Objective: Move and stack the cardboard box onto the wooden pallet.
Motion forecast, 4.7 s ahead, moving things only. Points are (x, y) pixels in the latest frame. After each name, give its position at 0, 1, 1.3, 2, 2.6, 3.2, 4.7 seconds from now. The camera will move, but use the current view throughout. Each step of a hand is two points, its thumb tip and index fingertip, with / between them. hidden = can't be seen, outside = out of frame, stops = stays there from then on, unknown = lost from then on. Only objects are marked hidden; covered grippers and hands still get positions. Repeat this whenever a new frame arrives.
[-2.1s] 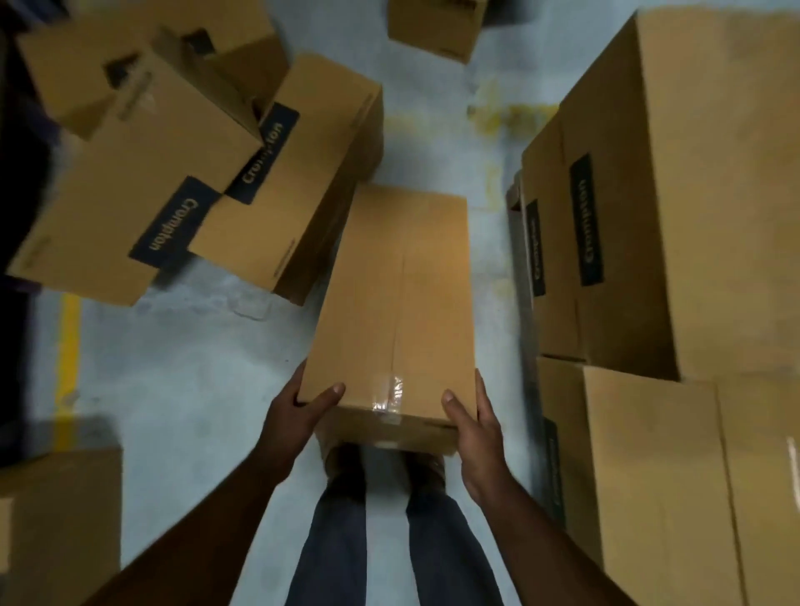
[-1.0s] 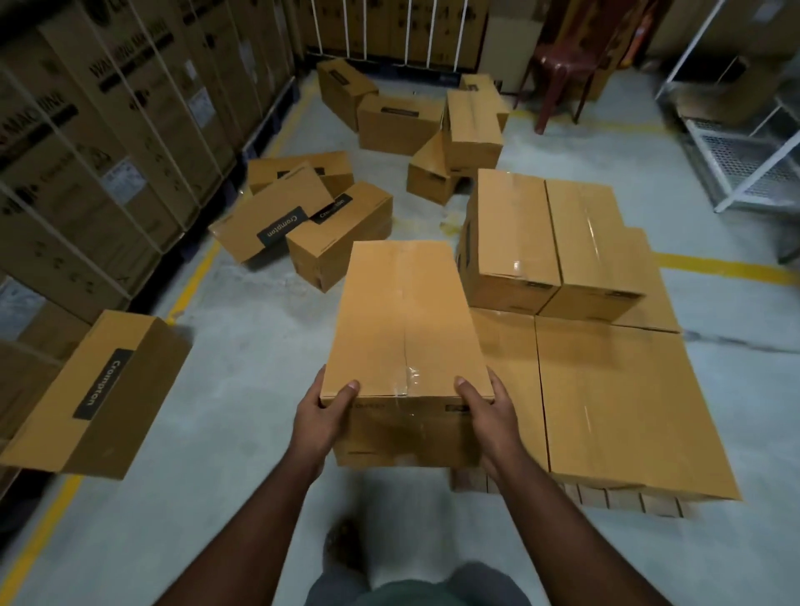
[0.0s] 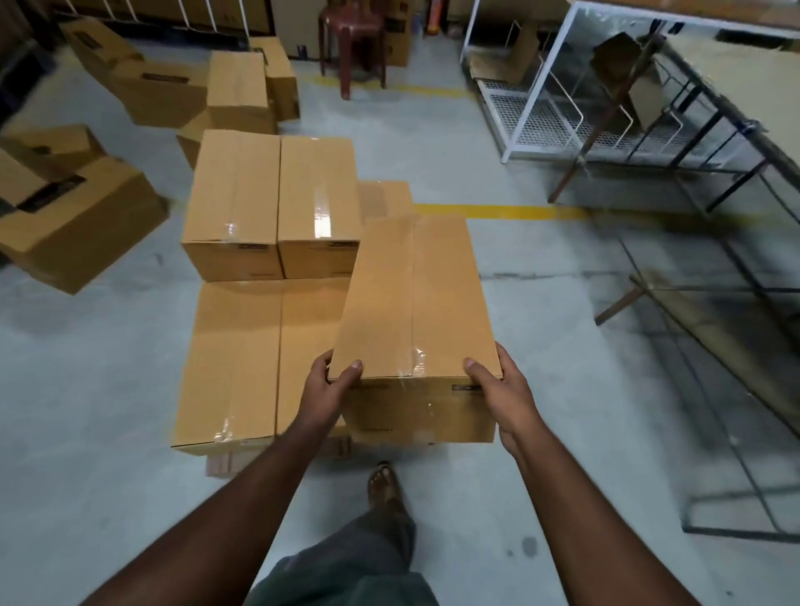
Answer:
brown cardboard box: (416, 322) (419, 189) (406, 193) (395, 197) stops
left hand: (358, 361)/(340, 346) (410, 221)/(392, 215) (396, 227)/(376, 219) (381, 242)/(356, 224) (402, 234)/(387, 230) (334, 390)/(326, 380) outside
right hand: (467, 359)/(480, 341) (465, 224)/(465, 215) (449, 235)/(449, 225) (433, 237)/(437, 228) (449, 222)/(443, 216) (382, 330)/(370, 324) outside

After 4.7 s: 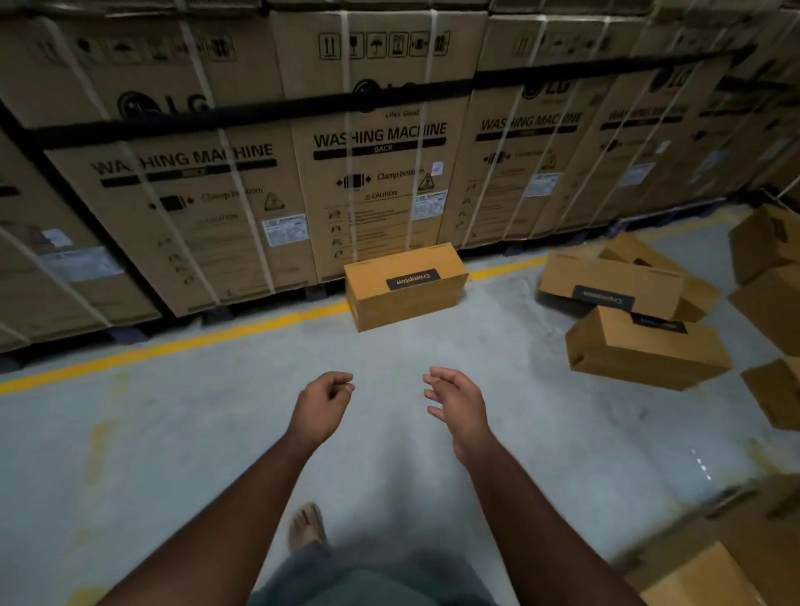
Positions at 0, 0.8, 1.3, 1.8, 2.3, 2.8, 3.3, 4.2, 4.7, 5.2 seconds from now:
brown cardboard box: (405, 286) (405, 286) (420, 310) (427, 345) (410, 330) (435, 340) (493, 464) outside outside outside
left hand: (349, 390)/(352, 383) (349, 267)/(352, 266) (362, 264)/(360, 267) (371, 303)/(366, 298) (375, 281)/(380, 277) (347, 275)/(358, 256) (365, 406)/(386, 391) outside outside outside
right hand: (431, 381)/(427, 374) (372, 275)/(377, 275) (363, 306)/(370, 305) (377, 324)/(387, 341) (404, 315)/(417, 324) (388, 325)/(410, 338) (405, 525)/(438, 541) outside outside outside

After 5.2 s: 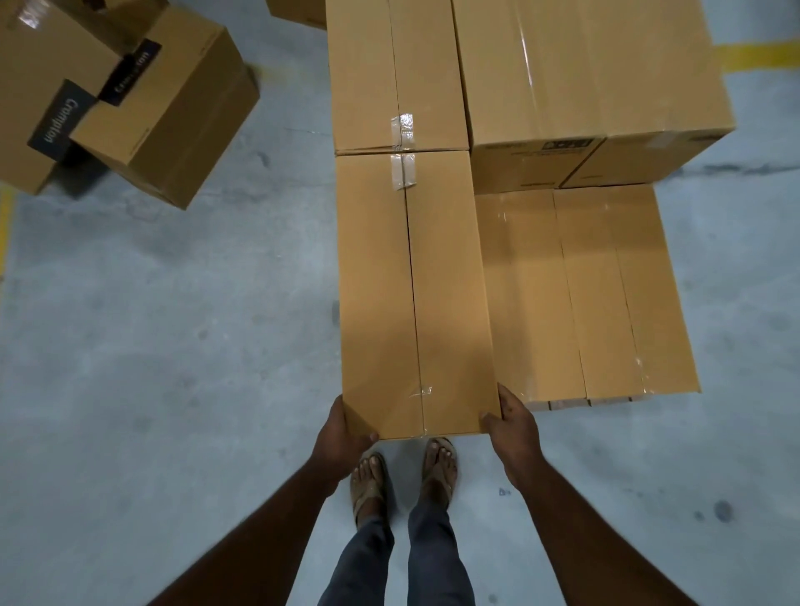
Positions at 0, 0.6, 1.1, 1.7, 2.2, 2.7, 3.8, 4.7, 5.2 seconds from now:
brown cardboard box: (414, 294) (408, 291) (412, 285) (433, 280) stops
brown cardboard box: (48, 94) (48, 94) (48, 94) (48, 94) (48, 94) (48, 94) (48, 94) (57, 74) outside
left hand: (381, 431)/(356, 393) (376, 424)/(355, 393) (386, 427)/(364, 391) (265, 461)/(263, 436) outside outside outside outside outside
right hand: (484, 417)/(488, 385) (464, 410)/(486, 385) (469, 415)/(506, 383) (359, 433)/(359, 402) outside outside outside outside/(5, 121) outside

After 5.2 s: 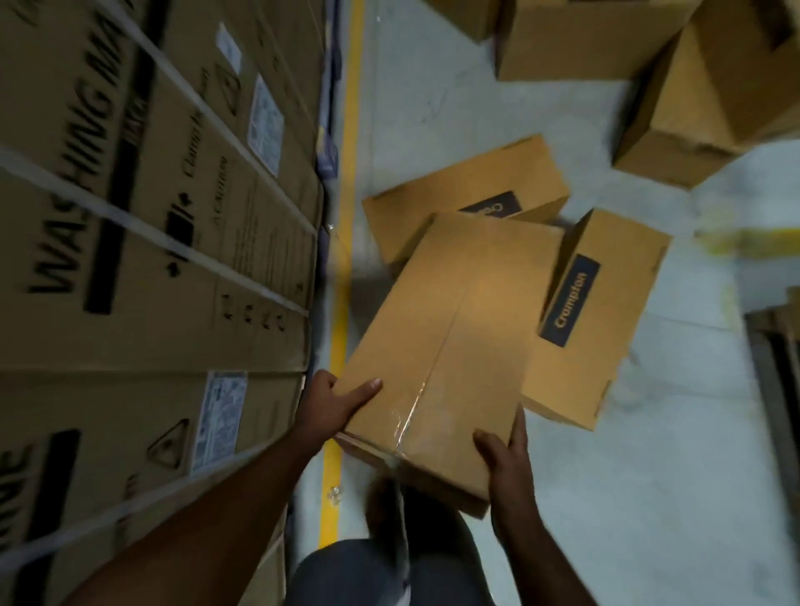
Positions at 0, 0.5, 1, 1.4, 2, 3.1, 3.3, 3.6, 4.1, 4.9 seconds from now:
brown cardboard box: (450, 350) outside outside outside hidden hidden outside outside outside outside
left hand: (380, 383)/(346, 392) outside outside unknown
right hand: (474, 432)/(509, 400) outside unknown

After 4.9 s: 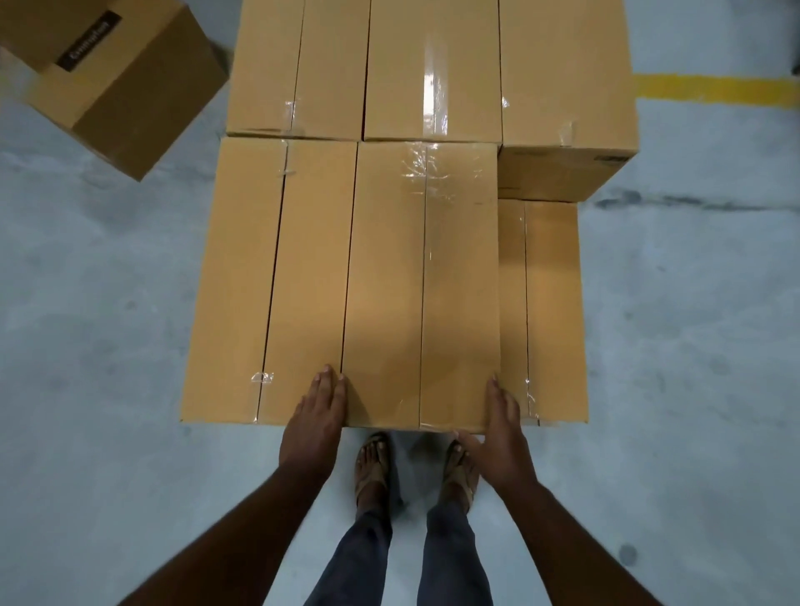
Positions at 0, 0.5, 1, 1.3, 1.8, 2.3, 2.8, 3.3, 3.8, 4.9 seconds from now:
brown cardboard box: (125, 85) (125, 85) (125, 85) (125, 85) (125, 85) (125, 85) (125, 85) (125, 85) (125, 85) (173, 84)
left hand: (332, 430)/(335, 374) (338, 418)/(343, 373) (344, 420)/(343, 372) (371, 449)/(355, 412) (55, 582)/(62, 542) outside outside outside outside (91, 110)/(94, 119)
right hand: (454, 433)/(495, 378) (454, 434)/(497, 380) (458, 435)/(497, 381) (440, 472)/(458, 413) (173, 555)/(176, 488) outside outside outside outside (98, 116)/(143, 131)

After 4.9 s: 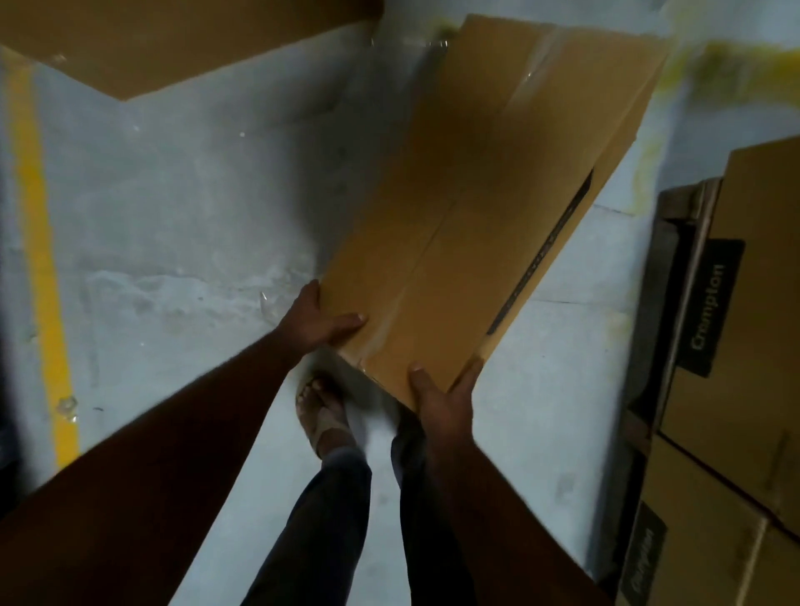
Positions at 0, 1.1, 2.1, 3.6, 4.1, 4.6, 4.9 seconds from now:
brown cardboard box: (488, 212) outside outside outside outside outside outside

